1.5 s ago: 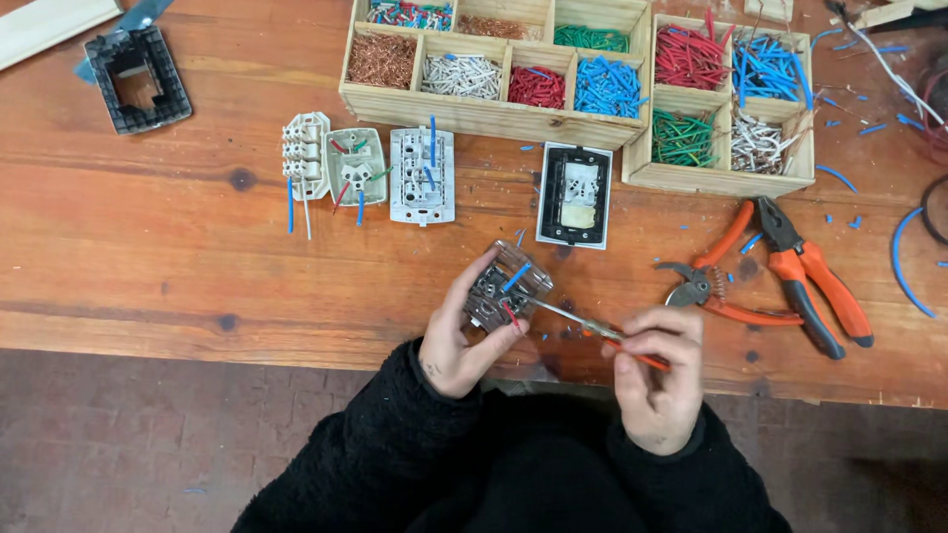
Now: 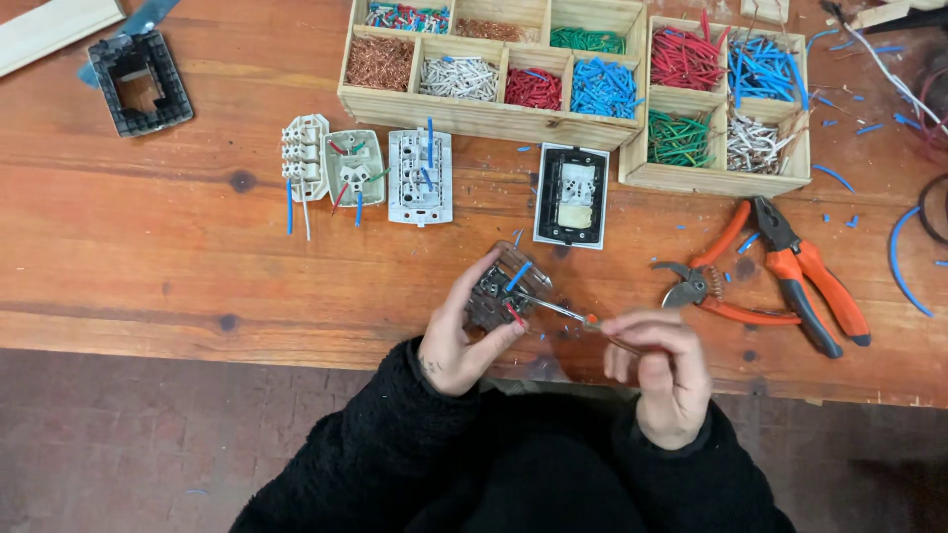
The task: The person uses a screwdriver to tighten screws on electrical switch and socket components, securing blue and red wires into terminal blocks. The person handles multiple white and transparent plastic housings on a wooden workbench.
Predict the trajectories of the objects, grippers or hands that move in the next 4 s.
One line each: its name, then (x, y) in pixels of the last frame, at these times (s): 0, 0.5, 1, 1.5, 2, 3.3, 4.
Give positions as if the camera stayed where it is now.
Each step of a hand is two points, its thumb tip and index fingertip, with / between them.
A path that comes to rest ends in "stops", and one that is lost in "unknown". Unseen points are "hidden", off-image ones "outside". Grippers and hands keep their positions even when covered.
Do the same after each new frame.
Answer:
orange-handled screwdriver: (590, 324) (597, 313) (691, 343) hidden hidden (663, 301) (578, 332)
short blue wire piece: (517, 275) (522, 282) (531, 292) (539, 289) (582, 285) hidden hidden
left hand: (523, 325)/(496, 252) (524, 329)/(499, 255) (524, 333)/(502, 260) (531, 328)/(507, 261) (530, 328)/(507, 261) (508, 321)/(485, 245) (496, 311)/(478, 276)
right hand: (655, 359)/(633, 342) (634, 337)/(639, 335) (719, 294)/(718, 286) (552, 292)/(560, 276) (604, 286)/(597, 276) (661, 286)/(673, 270) (631, 347)/(613, 326)

